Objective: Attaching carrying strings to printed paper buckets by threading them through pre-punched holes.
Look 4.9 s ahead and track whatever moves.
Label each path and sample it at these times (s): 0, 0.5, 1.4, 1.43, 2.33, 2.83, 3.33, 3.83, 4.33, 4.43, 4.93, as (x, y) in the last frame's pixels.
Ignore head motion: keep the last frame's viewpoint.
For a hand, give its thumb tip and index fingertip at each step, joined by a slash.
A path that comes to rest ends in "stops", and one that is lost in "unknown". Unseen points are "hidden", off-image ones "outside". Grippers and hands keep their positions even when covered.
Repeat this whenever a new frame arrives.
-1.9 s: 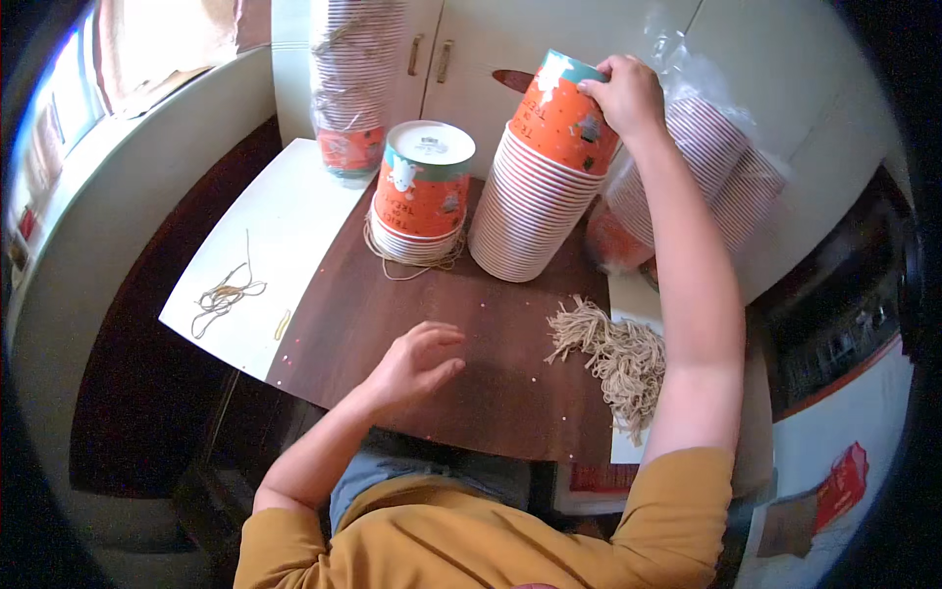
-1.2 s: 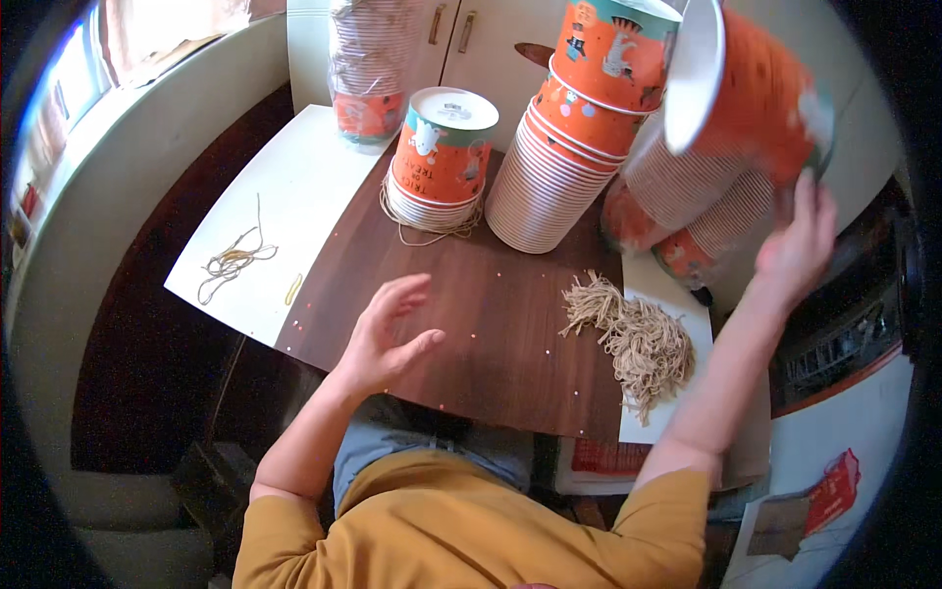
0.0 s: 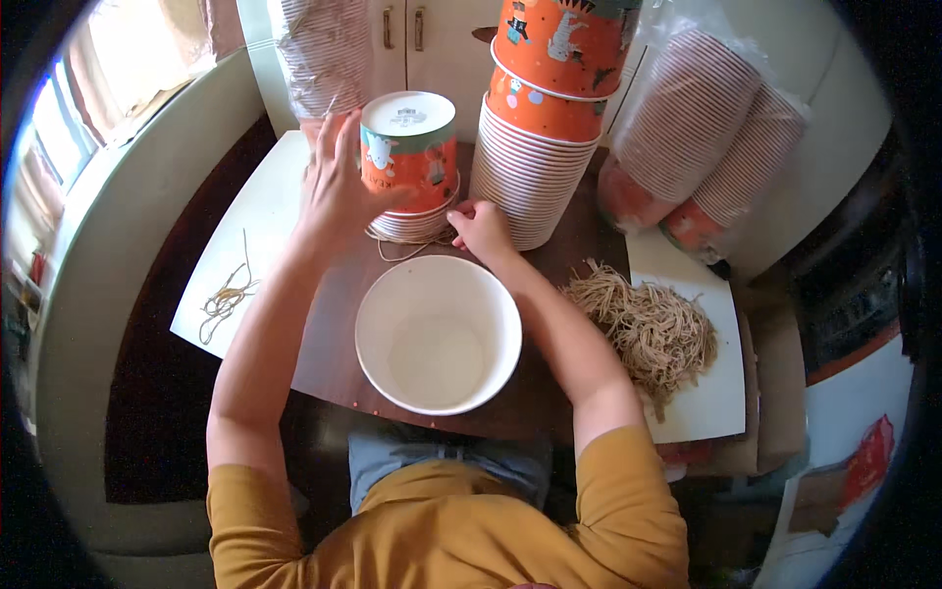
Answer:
orange paper bucket with string handle: (411, 153) (408, 151) (398, 139) (398, 139) (398, 143) (397, 149) (397, 149) (396, 151) (401, 150) stops
left hand: (402, 190)/(355, 112) (421, 152)/(381, 111) (401, 126)/(364, 96) (401, 127)/(364, 95) (398, 144)/(369, 95) (437, 219)/(449, 205) (435, 214)/(442, 200) (440, 214)/(445, 193) (424, 218)/(440, 199) (403, 226)/(422, 207) (379, 393)/(357, 337)
right hand: (447, 212)/(452, 216) (445, 227)/(451, 225) (421, 194)/(426, 192) (421, 194)/(426, 192) (438, 205)/(436, 207) (444, 221)/(443, 223) (432, 220)/(434, 223) (433, 226)/(440, 229) (439, 236)/(438, 234) (452, 243)/(452, 238) (602, 304)/(601, 293)

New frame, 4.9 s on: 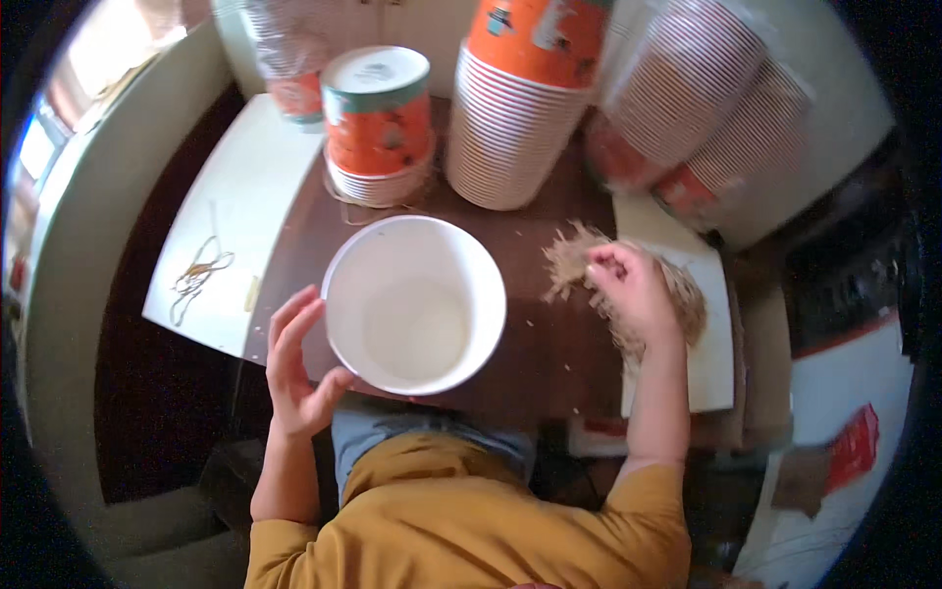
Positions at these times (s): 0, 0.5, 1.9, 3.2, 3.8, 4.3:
orange printed paper bucket: (414, 305) (414, 305) (414, 305) (444, 314) stops
beige twine string: hidden hidden (587, 178) (421, 262) (406, 266) (405, 260)
left hand: (351, 370)/(326, 308) (422, 392)/(427, 376) (384, 231)/(383, 216) (372, 266)/(383, 256) stops
right hand: (592, 270)/(591, 258) (600, 251)/(600, 246) (566, 155)/(562, 154) (418, 262)/(420, 275) (401, 268)/(411, 278) (406, 246)/(410, 264)

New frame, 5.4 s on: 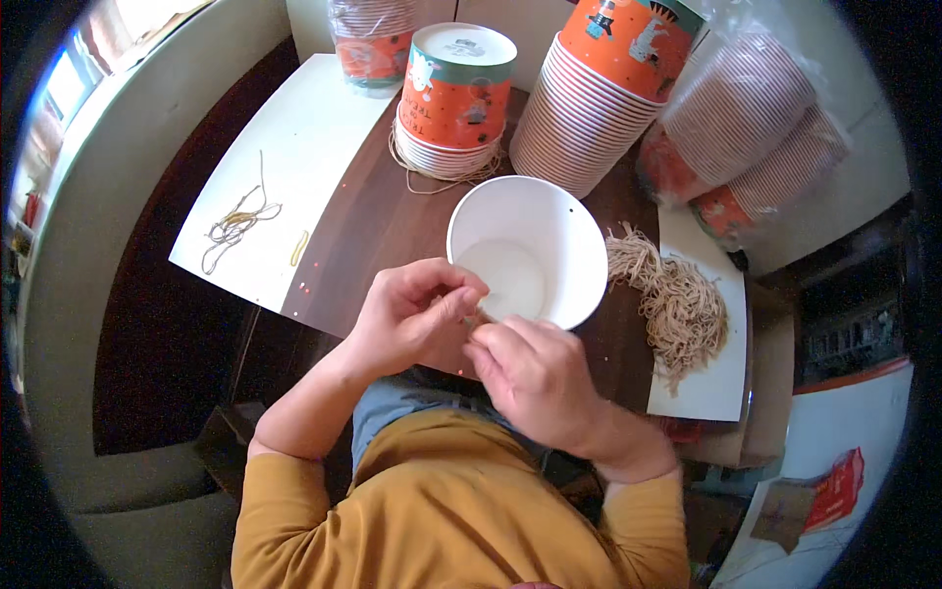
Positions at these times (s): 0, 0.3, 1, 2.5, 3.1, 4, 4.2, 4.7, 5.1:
orange printed paper bucket: (525, 256) (516, 261) (516, 266) (433, 232) (450, 230) (456, 230) (456, 231) (463, 224) (464, 220)
beige twine string: (481, 315) (485, 350) (481, 343) (440, 325) (437, 315) (448, 317) (442, 314) (449, 303) (458, 304)
left hand: (470, 296)/(479, 291) (467, 351)/(482, 329) (460, 355)/(469, 340) (438, 325)/(446, 335) (436, 325)/(434, 322) (437, 332)/(433, 327) (439, 334)/(439, 328) (443, 327)/(442, 319) (447, 326)/(450, 326)
right hand: (479, 349)/(485, 340) (456, 384)/(460, 369) (489, 355)/(494, 345) (455, 337)/(445, 321) (459, 316)/(433, 305) (473, 313)/(450, 310) (468, 315)/(446, 309) (461, 319)/(440, 304) (472, 296)/(452, 296)

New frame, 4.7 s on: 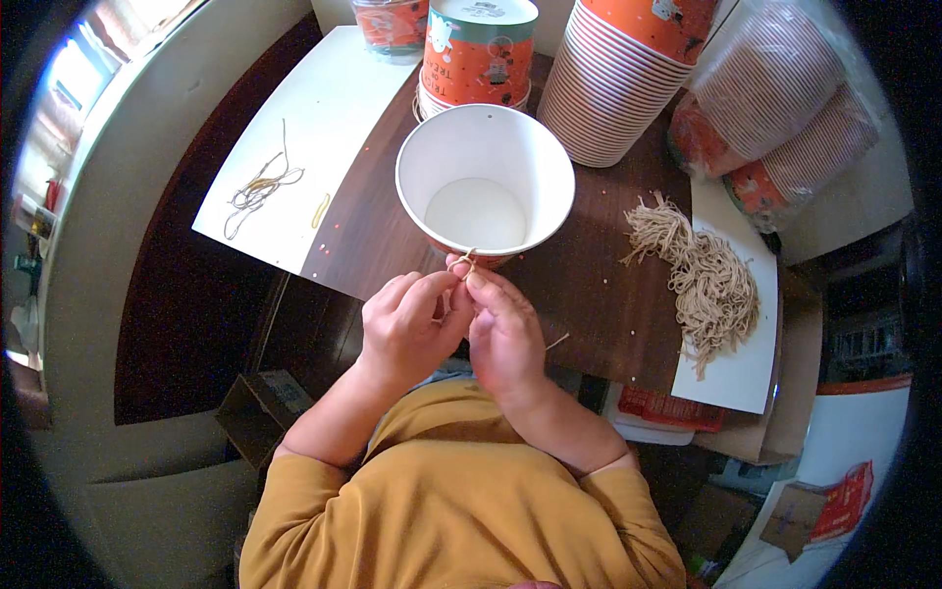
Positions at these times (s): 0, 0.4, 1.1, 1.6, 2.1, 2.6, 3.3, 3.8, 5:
orange printed paper bucket: (484, 183) (485, 179) (488, 178) (486, 176) (485, 178) (486, 177) (468, 180) (470, 185) (541, 226)
beige twine string: (467, 262) (476, 264) (481, 263) (481, 262) (477, 261) (478, 265) (473, 265) (469, 270) (619, 255)
left hand: (460, 288)/(457, 277) (463, 286)/(466, 285) (478, 291)/(467, 273) (468, 280)/(472, 269) (469, 280)/(466, 278) (468, 278)/(463, 280) (455, 280)/(447, 278) (443, 313)/(447, 294) (435, 339)/(464, 286)
right hand: (479, 280)/(458, 264) (491, 257)/(471, 257) (499, 261)/(481, 254) (496, 261)/(483, 255) (497, 263)/(481, 258) (504, 260)/(489, 258) (519, 249)/(503, 254) (465, 297)/(462, 277) (670, 204)/(647, 201)

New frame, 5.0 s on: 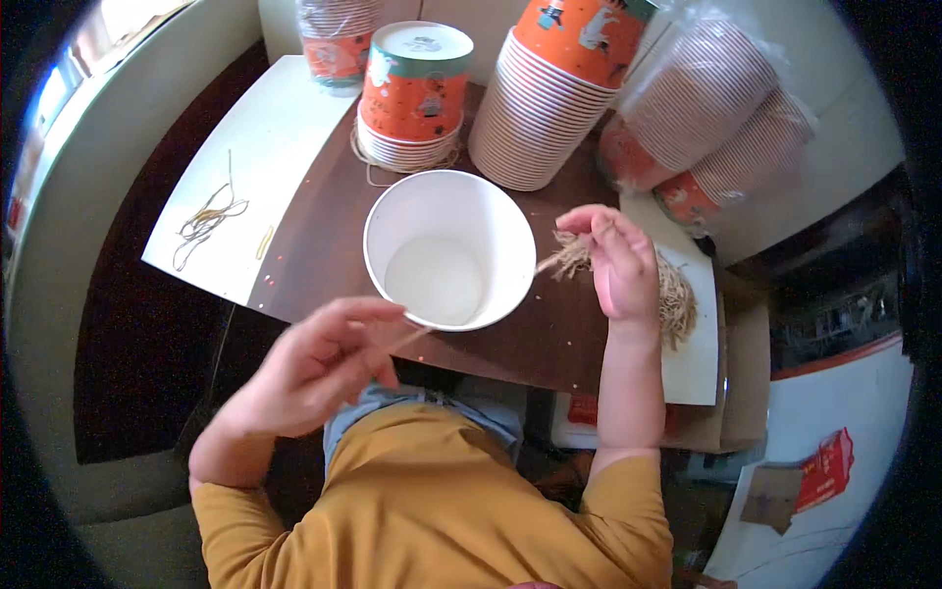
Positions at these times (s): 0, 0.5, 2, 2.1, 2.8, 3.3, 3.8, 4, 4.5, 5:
orange printed paper bucket: (449, 250) (449, 250) (449, 250) (449, 250) (469, 245) (472, 246) (471, 247) (471, 247) (477, 230) (474, 236)
beige twine string: (542, 268) (564, 286) (433, 235) (431, 238) (413, 243) (399, 248) (407, 253) (396, 257) (396, 277) (485, 265)
left hand: (376, 356)/(399, 306) (481, 201)/(498, 176) (373, 236)/(374, 230) (365, 236)/(366, 230) (382, 251)/(385, 238) (383, 255)/(385, 244) (381, 260)/(380, 260) (365, 267)/(366, 266) (349, 325)/(348, 327) (418, 313)/(418, 265)
right hand: (591, 218)/(568, 217) (509, 208)/(493, 199) (431, 236)/(435, 238) (429, 235)/(434, 238) (418, 240)/(425, 244) (404, 242)/(410, 247) (417, 247)/(422, 250) (411, 252)/(418, 254) (449, 310)/(446, 261) (435, 296)/(434, 285)

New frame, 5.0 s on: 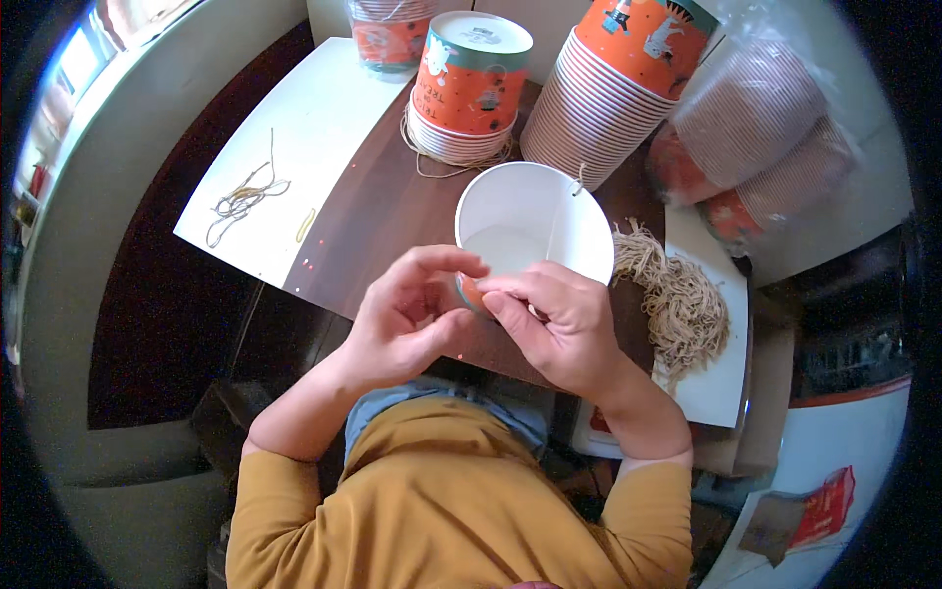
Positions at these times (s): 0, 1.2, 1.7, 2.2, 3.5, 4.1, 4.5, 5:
orange printed paper bucket: (533, 240) (514, 269) (518, 310) (523, 288) (431, 215) stops
beige twine string: (545, 272) (509, 328) (468, 345) (469, 337) (433, 269) stops
left hand: (470, 314)/(474, 265) (464, 310)/(478, 310) (465, 333)/(471, 334) (447, 338)/(452, 327) (428, 316)/(421, 306) (427, 320)/(431, 303) (452, 332)/(445, 302) (435, 327)/(432, 302)
right hand: (491, 300)/(490, 289) (555, 340)/(533, 320) (480, 263)/(481, 237) (485, 346)/(495, 341) (450, 308)/(434, 297) (459, 313)/(443, 308) (466, 308)/(442, 302) (456, 297)/(435, 295)

